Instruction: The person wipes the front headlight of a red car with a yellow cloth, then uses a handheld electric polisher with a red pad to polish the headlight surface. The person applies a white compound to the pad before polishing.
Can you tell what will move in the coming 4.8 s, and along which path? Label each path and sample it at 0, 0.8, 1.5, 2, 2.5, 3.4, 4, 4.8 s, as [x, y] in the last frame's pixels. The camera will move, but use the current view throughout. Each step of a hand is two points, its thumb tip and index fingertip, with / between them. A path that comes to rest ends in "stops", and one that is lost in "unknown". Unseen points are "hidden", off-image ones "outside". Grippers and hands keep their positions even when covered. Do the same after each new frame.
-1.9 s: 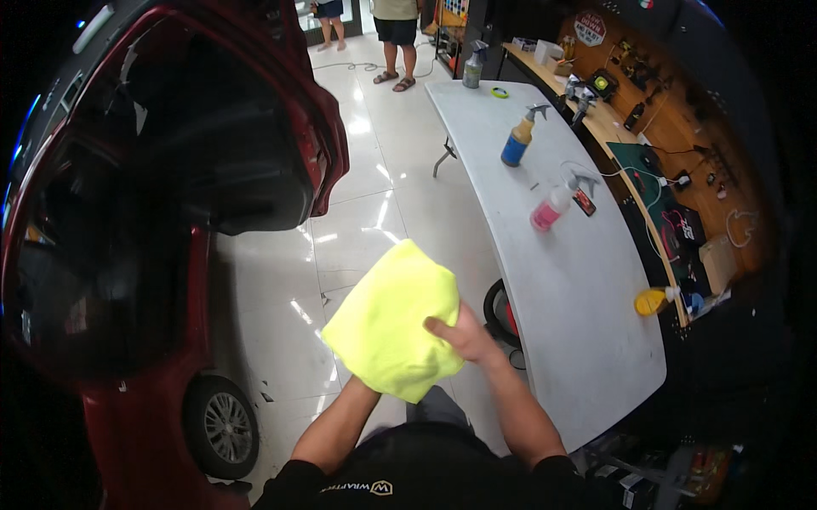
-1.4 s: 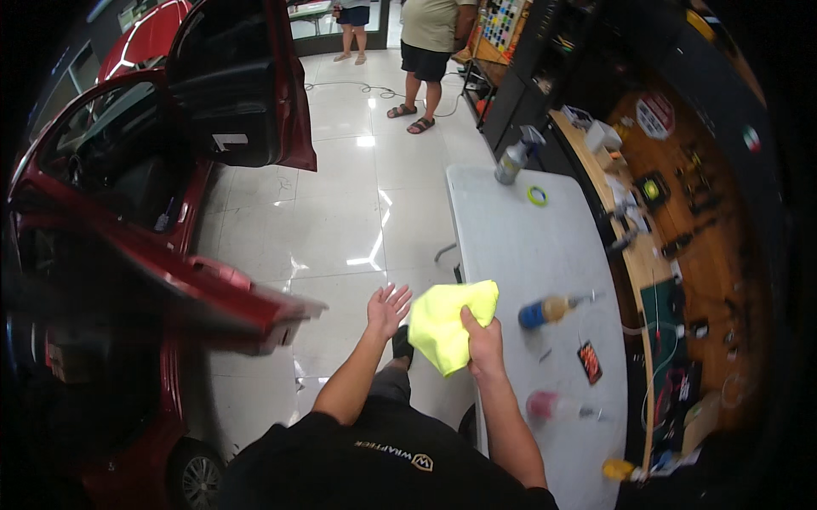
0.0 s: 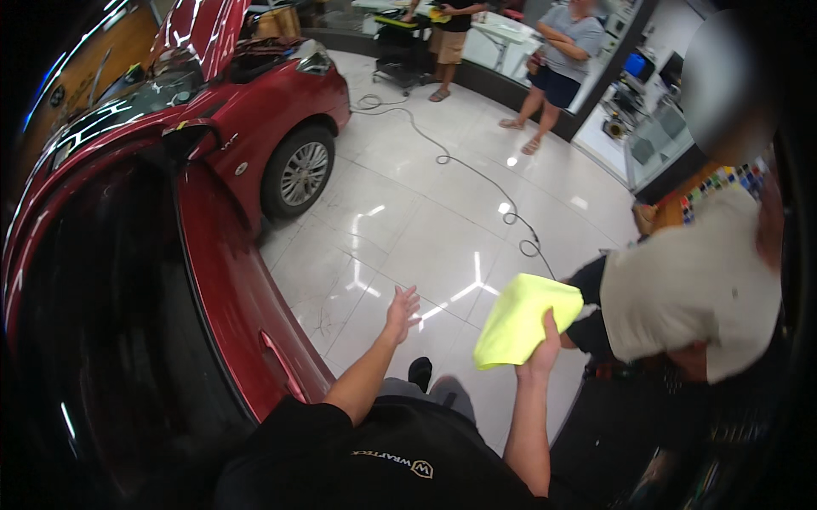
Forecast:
yellow microfiber cloth: [523, 319] [399, 45] [334, 15] [327, 27] [308, 45] [297, 31] [307, 19] [304, 21]
left hand: [397, 285]/[415, 288] [321, 110]/[324, 115] [318, 93]/[312, 111] [315, 96]/[306, 110] [323, 98]/[312, 113] [318, 105]/[304, 121] [320, 128]/[303, 147] [347, 71]/[332, 91]
right hand: [549, 311]/[537, 298] [408, 37]/[407, 41] [331, 12]/[325, 19] [325, 21]/[323, 33] [301, 48]/[305, 44] [290, 38]/[294, 30] [300, 25]/[303, 17] [300, 17]/[300, 24]

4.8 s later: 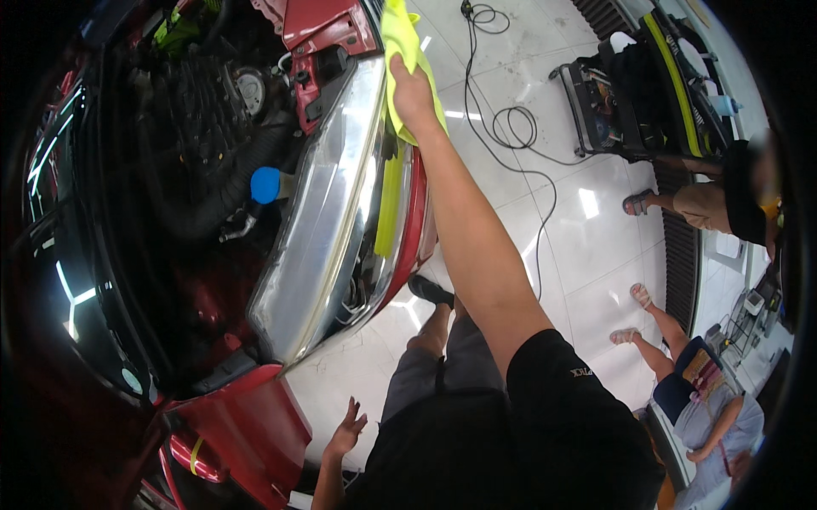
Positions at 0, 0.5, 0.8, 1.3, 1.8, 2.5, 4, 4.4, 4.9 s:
yellow microfiber cloth: [407, 66] [369, 144] [318, 287] [321, 309] [379, 144] [590, 125] [664, 23] stops
black electric polisher: hidden hidden hidden hidden hidden [695, 78] [695, 78] [685, 114] [714, 97]
white-blue wool pad: [692, 57] [692, 57] [692, 57] [692, 57] [692, 57] [692, 57] [692, 57] [692, 57] [711, 75]
left hand: [366, 418]/[350, 398] [355, 424]/[342, 405] [361, 432]/[348, 416] [362, 436]/[349, 420] [381, 418]/[365, 407] [467, 317]/[448, 296] [661, 32]/[657, 25] [671, 32]/[662, 32] [693, 68]/[681, 69]
right hand: [391, 58]/[395, 59] [354, 188]/[343, 151] [340, 332]/[307, 321] [338, 343]/[306, 332] [380, 177]/[374, 133] [600, 124]/[597, 122] [704, 88]/[703, 84] [669, 101]/[674, 86] [716, 104]/[716, 100]

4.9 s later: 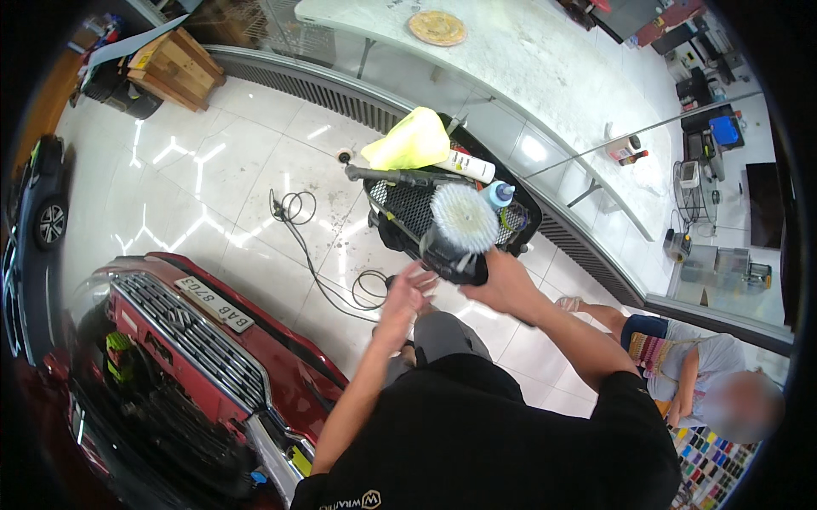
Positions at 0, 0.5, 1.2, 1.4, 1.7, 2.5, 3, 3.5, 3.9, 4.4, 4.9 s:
black electric polisher: [467, 263] [411, 378] [397, 344] [399, 345] [397, 346] [411, 439] [350, 481] [319, 485] [303, 507] outside [344, 487]
white-blue wool pad: [463, 217] [387, 321] [457, 240] [457, 240] [457, 240] hidden hidden hidden hidden hidden hidden
red foam pad: hidden hidden hidden hidden hidden [310, 454] outside [301, 506] outside outside outside
left hand: [415, 288]/[420, 264] [363, 363]/[387, 332] [323, 358]/[353, 326] [331, 364]/[359, 329] [340, 372]/[359, 338] [385, 475]/[378, 446] outside/[337, 492] outside outside [370, 509]/outside outside
right hand: [464, 288]/[478, 248] [400, 370]/[397, 347] [464, 168]/[458, 165] [472, 156]/[463, 153] [451, 152]/[449, 149] [308, 458]/[315, 451] [314, 505]/[347, 506] [291, 497]/[318, 505] outside outside [346, 504]/[369, 497]

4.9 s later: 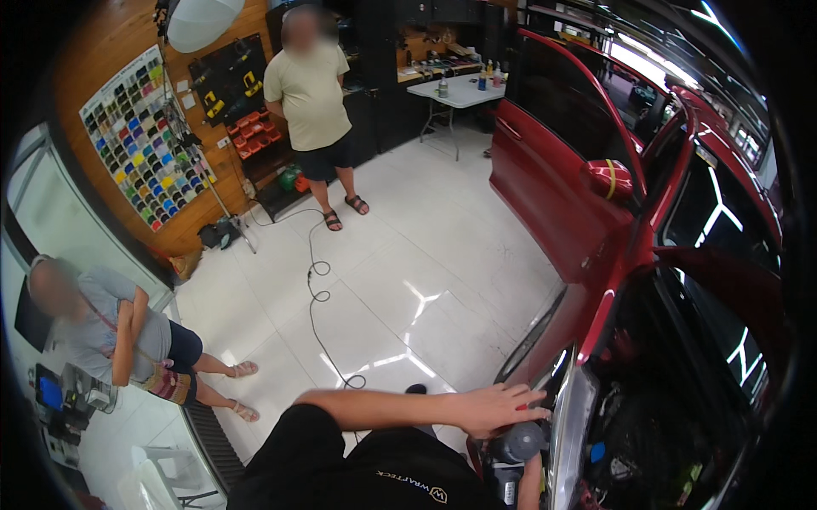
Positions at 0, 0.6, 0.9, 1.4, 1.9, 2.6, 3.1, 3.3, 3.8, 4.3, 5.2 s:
black electric polisher: [511, 472] outside outside outside outside outside outside outside outside outside outside
red foam pad: [522, 407] [431, 434] [422, 443] [428, 502] outside outside outside outside [452, 483] outside outside
left hand: [498, 431]/[548, 410] [435, 453]/[456, 437] [435, 423]/[457, 443] [446, 479]/[463, 501] [443, 494]/outside [442, 494]/outside [408, 408]/[415, 444] [460, 504]/outside [456, 467]/[467, 456] outside outside
right hand: [523, 439]/[492, 447] outside/[483, 506] outside outside outside outside outside outside outside/[485, 503] outside outside

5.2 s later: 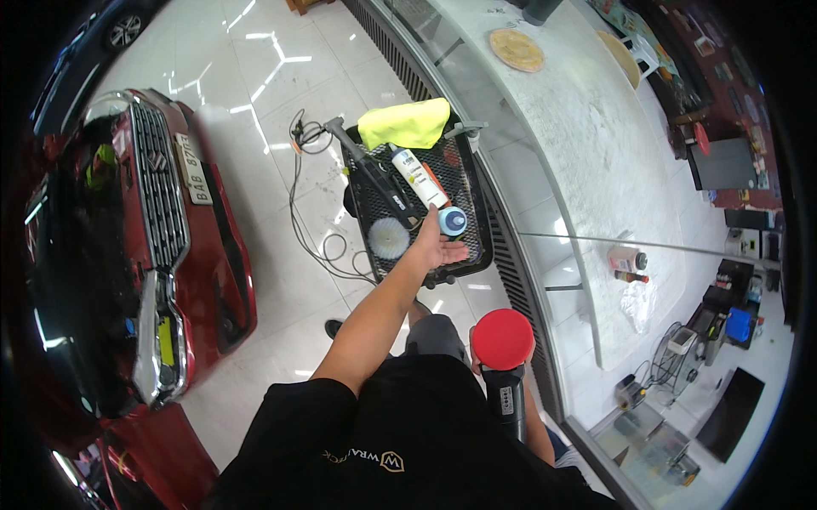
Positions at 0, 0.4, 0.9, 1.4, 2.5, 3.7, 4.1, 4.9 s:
black electric polisher: [506, 398] [518, 386] [512, 360] [465, 358] [395, 389] [394, 358] [397, 355] [409, 344]
red foam pad: [503, 339] [510, 335] [490, 302] [417, 299] [330, 345] [319, 325] [328, 325] [336, 304]
white compound bottle: [419, 178] [418, 173] [457, 113] [304, 270] [173, 388] [139, 437] [149, 447] [134, 409]
left hand: [438, 205]/[449, 238] [430, 187]/[433, 164] [455, 145]/[431, 112] [287, 232]/[318, 233] [167, 367]/[181, 342] [157, 408]/[138, 372] [182, 416]/[150, 374] [160, 376]/[157, 327]
right hand: [515, 335]/[479, 332] [528, 320]/[494, 317] [512, 285]/[471, 283] [414, 269]/[356, 265] [336, 316]/[291, 332] [322, 302]/[306, 339] [323, 301]/[311, 340] [337, 282]/[320, 324]

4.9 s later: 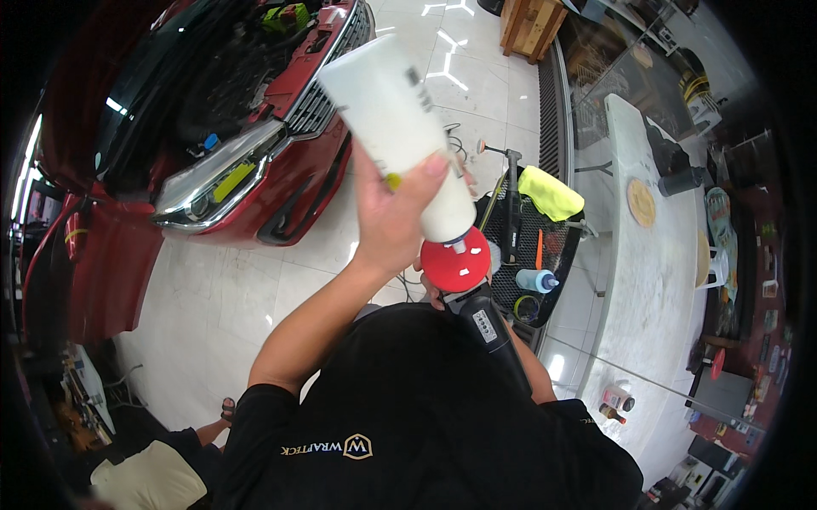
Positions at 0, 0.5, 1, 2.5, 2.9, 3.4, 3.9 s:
black electric polisher: [484, 326] [507, 334] [548, 388] [262, 276] [185, 309] [143, 281] [140, 288]
red foam pad: [454, 260] [497, 264] [571, 339] [236, 237] [155, 301] [111, 288] [113, 285]
white compound bottle: [400, 138] [391, 164] [552, 242] hidden hidden hidden hidden
left hand: [436, 154]/[437, 133] [391, 147]/[403, 155] [549, 221]/[555, 232] [192, 291]/[209, 269] [162, 323]/[168, 300] [126, 328]/[122, 290] [122, 317]/[121, 279]
right hand: [468, 246]/[430, 265] [515, 271]/[464, 267] [575, 359]/[552, 314] [245, 241]/[247, 224] [193, 312]/[196, 294] [198, 196]/[214, 211] [273, 212]/[270, 232]

